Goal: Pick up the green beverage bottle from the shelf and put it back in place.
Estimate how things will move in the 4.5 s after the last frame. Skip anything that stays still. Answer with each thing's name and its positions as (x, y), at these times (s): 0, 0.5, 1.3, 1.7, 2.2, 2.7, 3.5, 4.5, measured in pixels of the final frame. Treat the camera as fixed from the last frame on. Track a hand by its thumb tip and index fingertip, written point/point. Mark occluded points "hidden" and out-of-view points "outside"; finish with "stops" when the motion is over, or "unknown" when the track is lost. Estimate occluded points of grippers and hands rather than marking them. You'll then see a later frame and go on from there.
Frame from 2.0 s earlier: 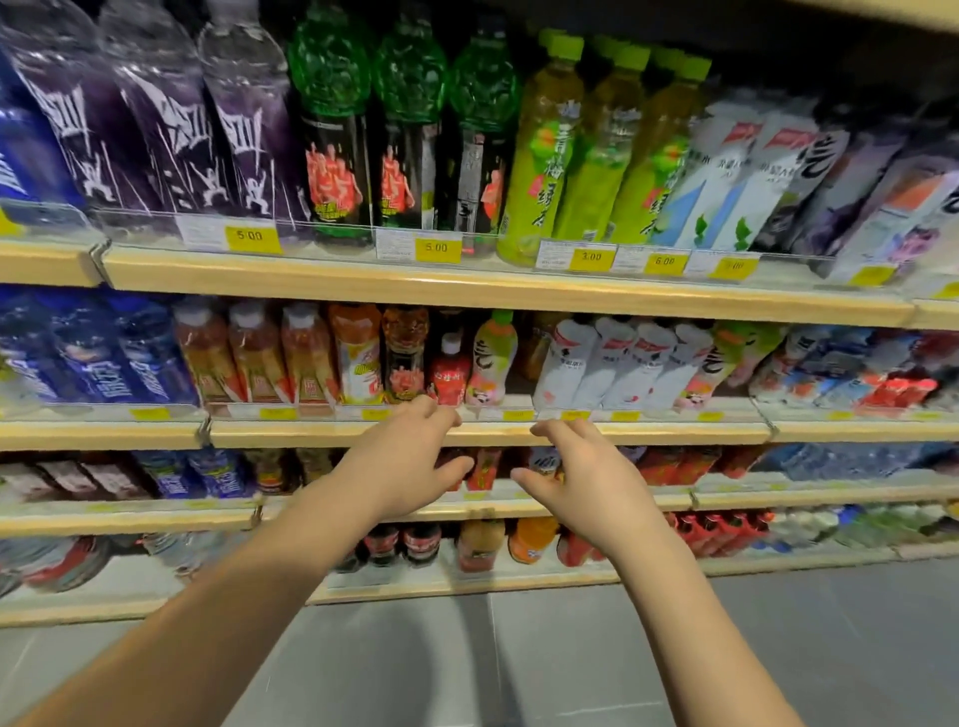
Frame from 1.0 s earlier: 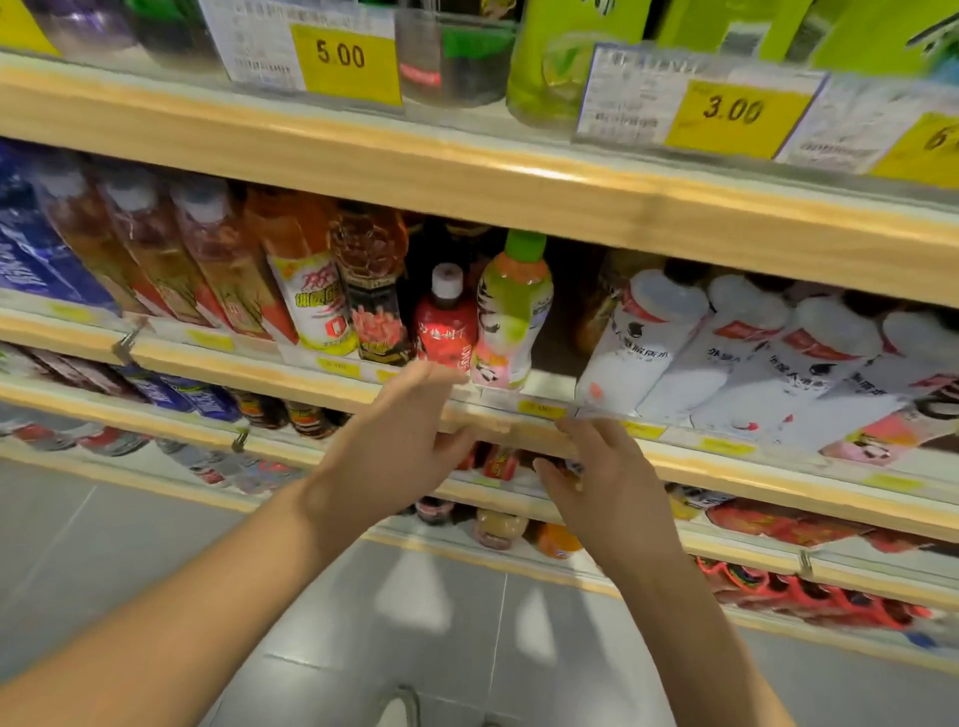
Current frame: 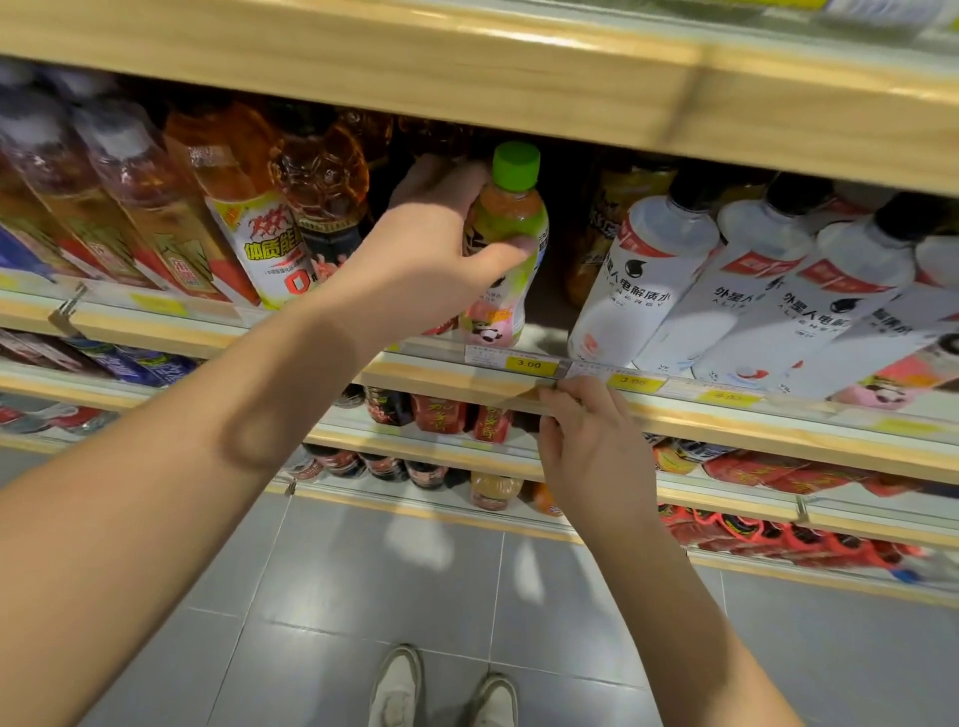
green and pink bottle with green cap: (503, 247) (505, 248) (507, 255) (534, 266) (653, 343) outside outside outside
left hand: (526, 236)/(506, 186) (533, 238)/(518, 169) (545, 248)/(509, 188) (579, 271)/(533, 232) (753, 352)/(726, 246) outside outside outside
right hand: (553, 422)/(548, 405) (548, 428)/(539, 399) (553, 426)/(548, 387) (550, 437)/(558, 393) (664, 496)/(682, 433) outside outside outside

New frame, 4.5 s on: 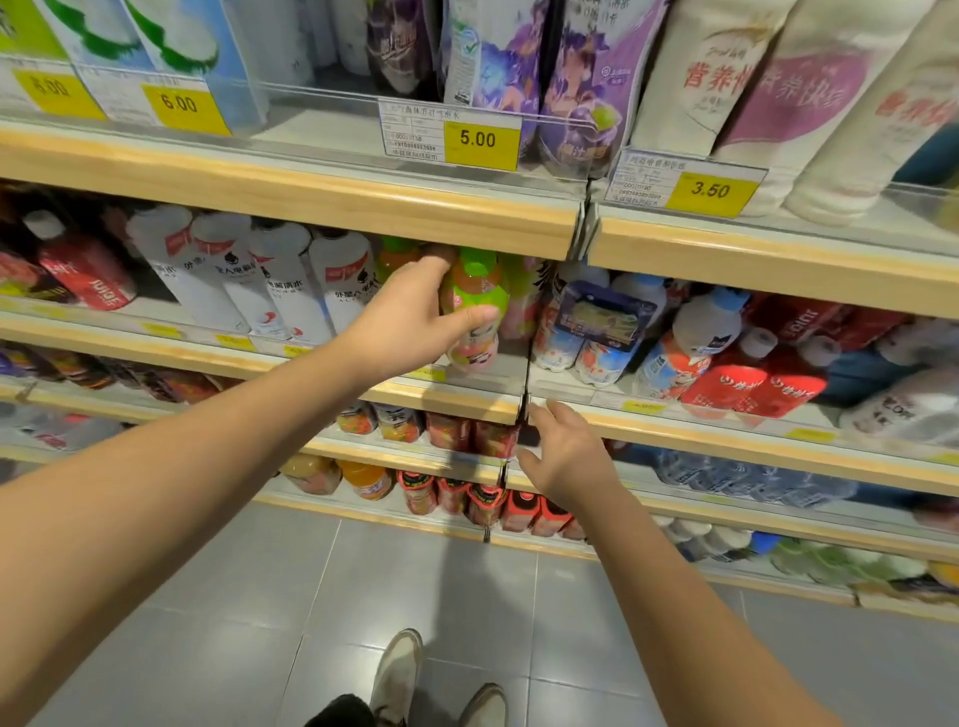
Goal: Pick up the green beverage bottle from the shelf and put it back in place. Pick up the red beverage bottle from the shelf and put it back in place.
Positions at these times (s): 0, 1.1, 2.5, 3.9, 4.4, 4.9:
left hand: (496, 307)/(470, 286) (470, 289)/(424, 300) (382, 409)/(374, 338) outside outside (4, 357)/(35, 318)
right hand: (520, 442)/(535, 399) (515, 451)/(544, 397) (446, 439)/(467, 383) outside (20, 340)/(62, 309) (45, 304)/(101, 277)

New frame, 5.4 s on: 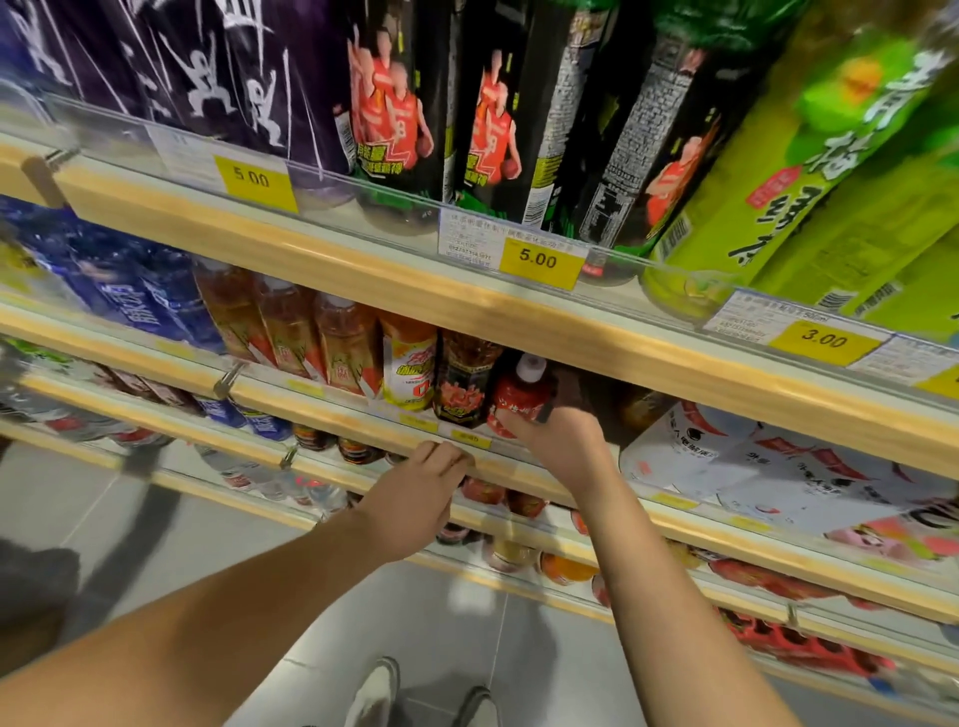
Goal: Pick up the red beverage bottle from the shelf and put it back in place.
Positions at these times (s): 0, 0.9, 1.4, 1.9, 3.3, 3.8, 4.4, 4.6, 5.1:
small red bottle with white cap: (520, 396) (583, 439) (794, 562) outside outside outside outside outside outside
left hand: (447, 498)/(472, 455) (468, 502)/(495, 463) (563, 541)/(579, 510) (684, 565)/(732, 525) outside outside outside outside outside
right hand: (502, 411)/(522, 436) (564, 458)/(606, 429) (805, 586)/(842, 540) outside outside outside outside outside outside

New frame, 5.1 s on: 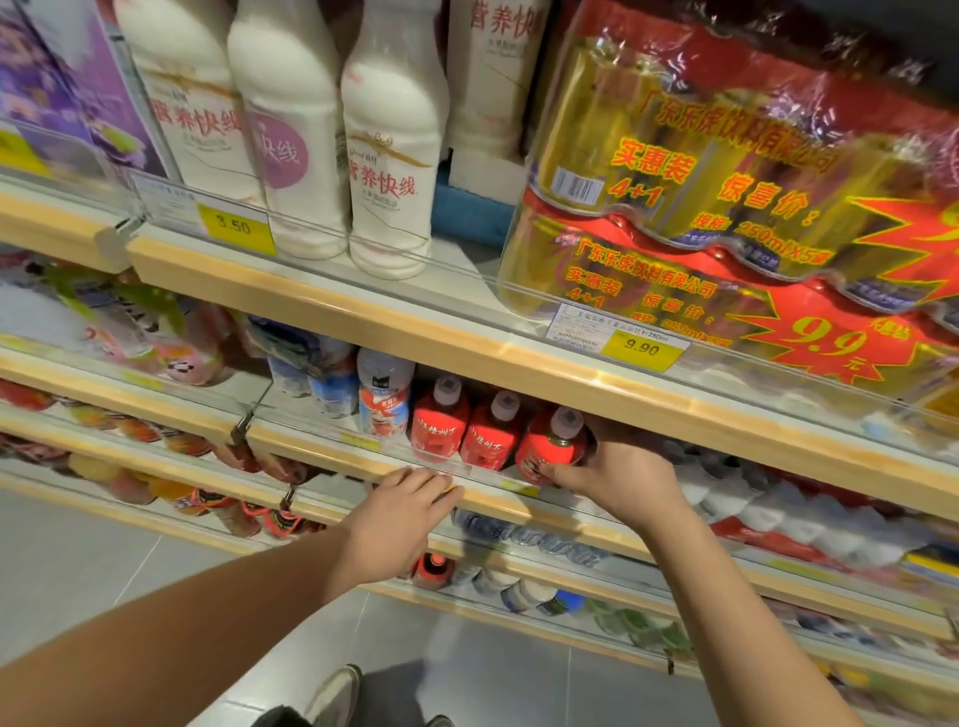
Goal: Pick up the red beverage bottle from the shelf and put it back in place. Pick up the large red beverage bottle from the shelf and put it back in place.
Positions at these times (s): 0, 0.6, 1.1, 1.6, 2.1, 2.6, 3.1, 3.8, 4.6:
left hand: (426, 527)/(464, 476) (421, 541)/(455, 485) (423, 538)/(460, 479) (415, 531)/(455, 482) (302, 567)/(302, 520) (61, 613)/(38, 574) outside outside outside
right hand: (536, 468)/(563, 421) (535, 460)/(561, 415) (540, 466)/(567, 429) (518, 486)/(521, 440) (377, 541)/(384, 488) (155, 578)/(166, 515) outside outside outside

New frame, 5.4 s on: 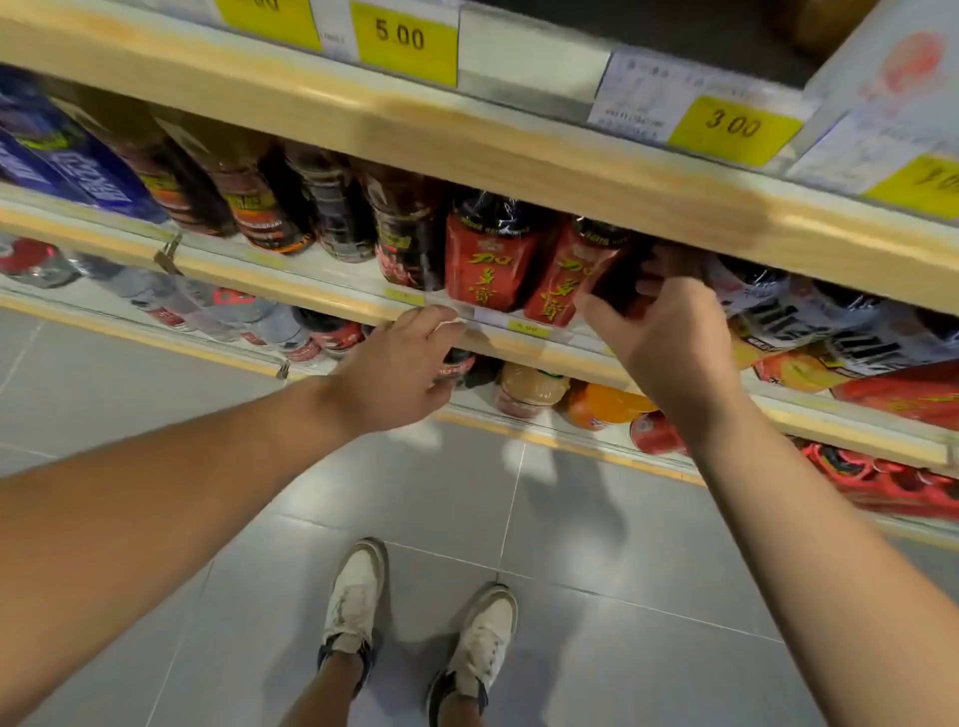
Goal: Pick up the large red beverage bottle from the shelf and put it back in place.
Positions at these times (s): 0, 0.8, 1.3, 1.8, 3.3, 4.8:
large red herbal tea bottle with red cap: (569, 273) (580, 258) (614, 294) (756, 363) outside outside
left hand: (450, 379)/(463, 326) (440, 377)/(456, 321) (434, 380)/(455, 326) (504, 399)/(531, 351) (789, 483)/(813, 428) outside
right hand: (591, 291)/(615, 330) (545, 258)/(606, 309) (565, 306)/(622, 282) (709, 368)/(772, 343) outside outside

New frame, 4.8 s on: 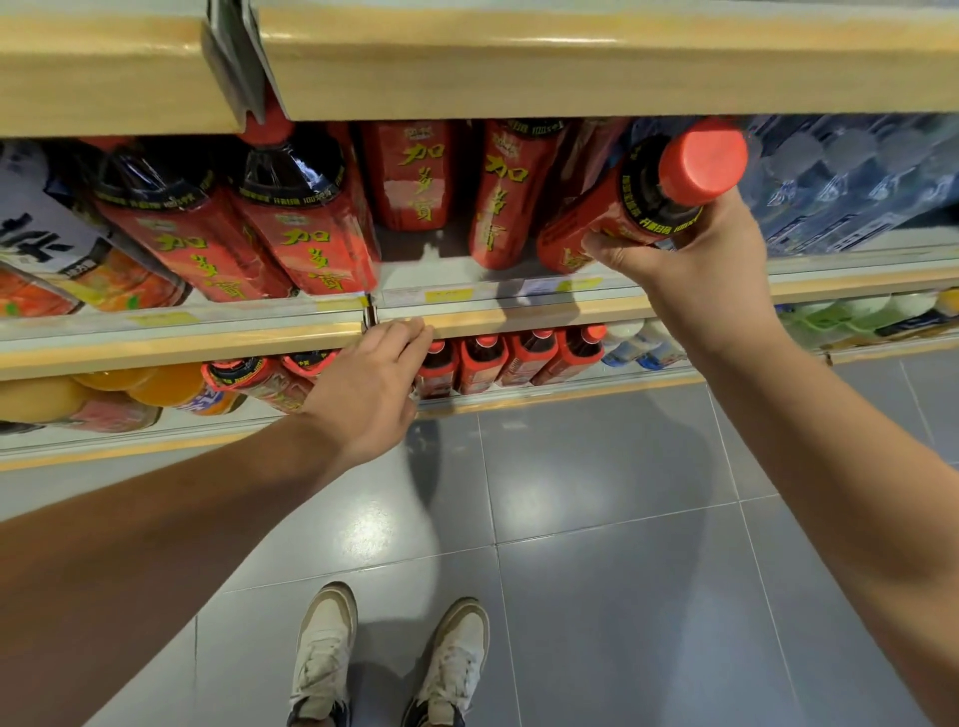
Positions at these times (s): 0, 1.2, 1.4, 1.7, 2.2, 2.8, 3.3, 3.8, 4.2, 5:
large red herbal tea bottle with red cap: (637, 202) (590, 197) (589, 198) (570, 203) (570, 203) hidden hidden hidden hidden hidden
left hand: (397, 397)/(422, 329) (402, 395)/(425, 321) (405, 395)/(422, 319) (387, 400)/(411, 327) (96, 517)/(82, 417) outside outside outside outside outside
right hand: (588, 241)/(642, 181) (582, 211)/(626, 143) (580, 207)/(595, 189) (528, 293)/(575, 261) (196, 500)/(209, 410) outside outside outside outside unknown

